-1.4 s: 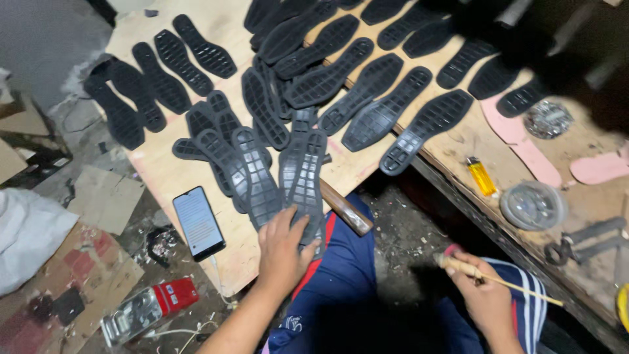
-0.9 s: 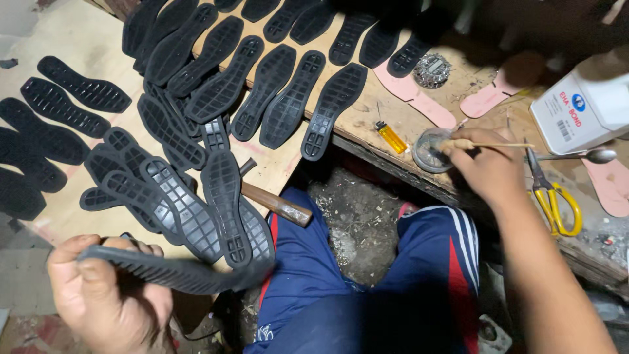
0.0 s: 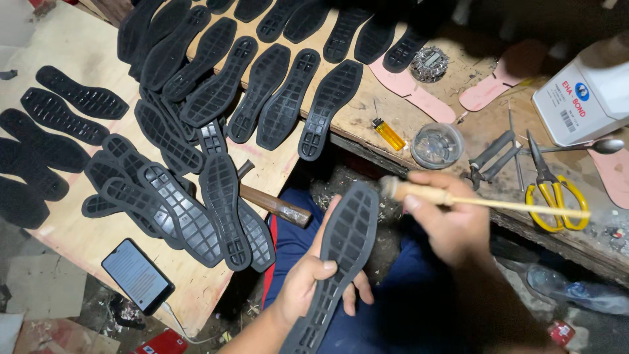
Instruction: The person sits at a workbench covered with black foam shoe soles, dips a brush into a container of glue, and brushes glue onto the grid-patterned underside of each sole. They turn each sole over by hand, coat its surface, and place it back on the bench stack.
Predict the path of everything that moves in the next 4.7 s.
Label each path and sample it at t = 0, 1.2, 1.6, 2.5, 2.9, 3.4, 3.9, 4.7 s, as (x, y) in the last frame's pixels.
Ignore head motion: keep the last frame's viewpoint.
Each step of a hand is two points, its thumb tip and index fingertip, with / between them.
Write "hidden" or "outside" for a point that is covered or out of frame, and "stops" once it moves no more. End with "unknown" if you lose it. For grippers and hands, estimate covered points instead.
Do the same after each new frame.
wooden-handled glue brush: (477, 202) (440, 258) (444, 241) (456, 138) (486, 187) (454, 221) (448, 250) (473, 222)
black foam shoe sole: (334, 267) (316, 268) (309, 272) (302, 261) (317, 246) (325, 253) (326, 250) (334, 266)
left hand: (328, 265)/(337, 200) (305, 259)/(328, 201) (300, 264)/(339, 217) (293, 250)/(311, 218) (294, 261)/(320, 193) (301, 272)/(336, 199) (297, 272)/(333, 198) (299, 283)/(348, 222)
right hand: (412, 200)/(417, 177) (378, 243)/(375, 230) (394, 222)/(396, 205) (434, 147)/(433, 132) (419, 190)/(420, 178) (388, 215)/(389, 199) (390, 240)/(390, 225) (407, 215)/(407, 200)

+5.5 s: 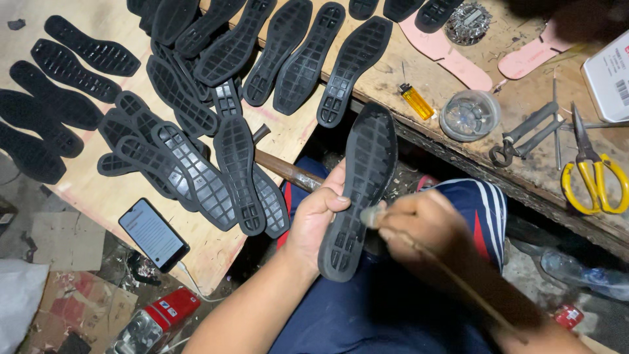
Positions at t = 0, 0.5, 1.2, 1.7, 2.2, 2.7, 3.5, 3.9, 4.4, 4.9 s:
wooden-handled glue brush: (437, 264) (518, 102) (520, 153) (458, 260) (445, 272) (432, 274) (447, 229) (444, 255) (449, 242) (434, 237)
black foam shoe sole: (360, 192) (343, 203) (351, 162) (351, 150) (357, 152) (365, 161) (381, 158) (345, 157) (346, 177) (356, 222)
left hand: (341, 201)/(367, 151) (315, 215)/(345, 165) (334, 178)/(348, 125) (340, 169)/(342, 113) (345, 159)/(345, 104) (329, 139)/(360, 112) (310, 148)/(381, 128) (267, 141)/(340, 105) (262, 149)/(345, 116) (293, 175)/(371, 162)
right hand: (384, 240)/(380, 228) (482, 114)/(490, 98) (441, 175)/(443, 156) (387, 242)/(392, 222) (379, 249)/(381, 234) (376, 248)/(370, 234) (383, 206)/(383, 188) (387, 244)/(390, 232) (385, 219)/(389, 201) (379, 201)/(376, 187)

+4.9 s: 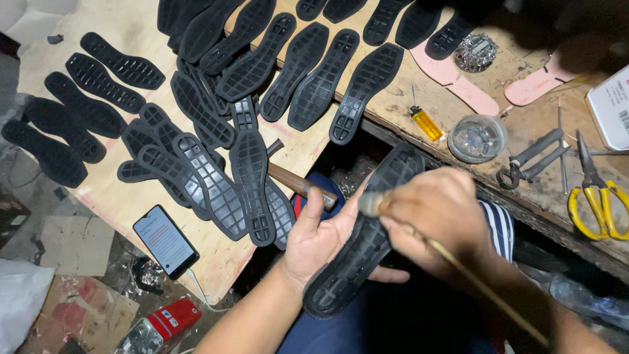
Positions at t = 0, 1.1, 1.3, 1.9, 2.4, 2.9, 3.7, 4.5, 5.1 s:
wooden-handled glue brush: (442, 253) (422, 242) (407, 266) (421, 204) (479, 206) (465, 241) (464, 210) (444, 211) (417, 227)
black foam shoe sole: (366, 236) (352, 253) (348, 253) (345, 251) (343, 248) (336, 247) (347, 250) (355, 244) (349, 239)
left hand: (307, 188)/(382, 179) (322, 188)/(382, 180) (323, 188)/(378, 178) (344, 201)/(376, 182) (339, 203)/(372, 181) (328, 198)/(360, 174) (341, 206)/(374, 187) (343, 194)/(376, 177) (337, 198)/(369, 186)
right hand: (388, 216)/(386, 202) (379, 225)/(379, 214) (379, 232)/(376, 216) (395, 201)/(396, 190) (413, 187)/(418, 172) (400, 222)/(401, 205) (405, 194)/(411, 179) (381, 222)/(379, 215) (392, 233)/(390, 223)

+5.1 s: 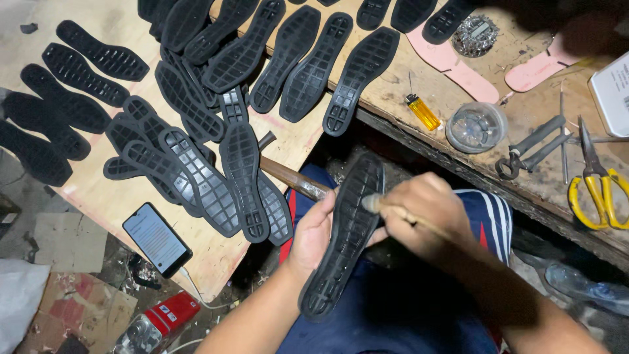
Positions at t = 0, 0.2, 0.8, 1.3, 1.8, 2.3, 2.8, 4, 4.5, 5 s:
wooden-handled glue brush: (415, 220) (432, 197) (412, 242) (405, 262) (412, 280) (461, 220) (509, 185) (444, 215) hidden hidden
black foam shoe sole: (345, 234) (348, 235) (344, 172) (349, 163) (329, 157) (349, 192) (351, 227) (118, 69) (106, 21) (98, 18)
left hand: (332, 192)/(364, 179) (311, 204)/(362, 192) (333, 157)/(345, 125) (334, 146)/(346, 114) (311, 142)/(323, 110) (330, 184)/(345, 144) (325, 223)/(357, 178) (117, 80)/(100, 50) (114, 18)/(112, 19) (119, 18)/(131, 19)
right hand: (388, 226)/(387, 217) (391, 196)/(391, 184) (362, 236)/(353, 225) (353, 240)/(349, 228) (364, 247)/(360, 235) (395, 201)/(398, 187) (440, 169)/(444, 154) (423, 206)/(422, 197) unknown

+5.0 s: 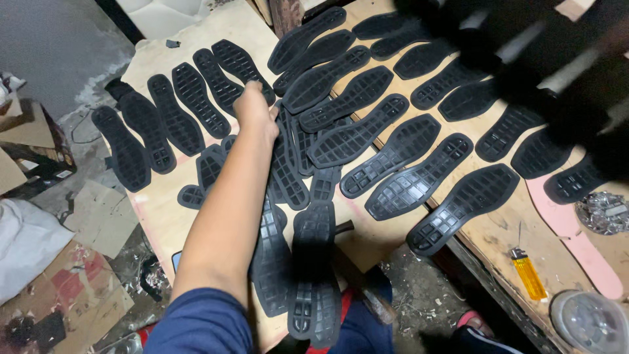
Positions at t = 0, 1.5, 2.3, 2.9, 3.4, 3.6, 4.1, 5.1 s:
wooden-handled glue brush: hidden outside (606, 306) outside outside outside outside outside
black foam shoe sole: (244, 72) (251, 83) stops
black foam shoe sole: (310, 265) (310, 265) outside outside outside outside outside outside
left hand: (258, 73)/(265, 75) (322, 323)/(287, 282) (248, 301)/(294, 300) outside/(450, 346) outside outside outside/(436, 330) outside/(449, 351)
right hand: (457, 343)/(460, 331) outside/(482, 338) (578, 303)/(583, 290) outside outside outside outside outside

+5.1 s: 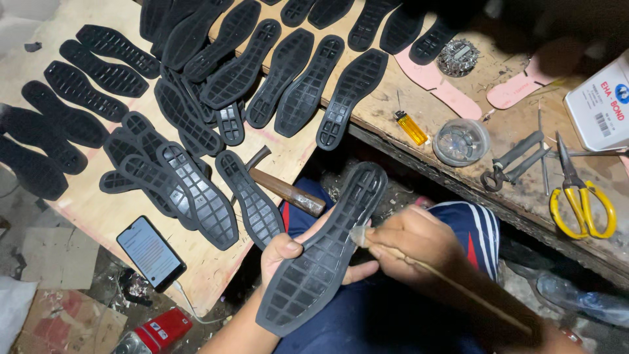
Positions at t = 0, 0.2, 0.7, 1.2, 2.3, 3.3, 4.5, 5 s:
wooden-handled glue brush: (432, 271) (501, 161) (481, 135) (454, 233) (424, 277) (410, 266) (436, 244) (415, 251)
black foam shoe sole: (324, 248) (320, 252) (321, 245) (339, 217) (342, 177) (356, 196) (353, 223) (358, 211)
left hand: (290, 250)/(355, 201) (287, 241)/(351, 210) (293, 253)/(337, 195) (309, 232)/(359, 167) (323, 174)/(341, 128) (343, 185)/(360, 151) (301, 203)/(367, 182) (303, 187)/(370, 171)
right hand: (381, 239)/(378, 227) (454, 146)/(455, 140) (463, 138)/(463, 126) (391, 223)/(387, 206) (365, 261)/(359, 250) (367, 247)/(356, 231) (387, 213)/(380, 198) (379, 218)/(374, 201)

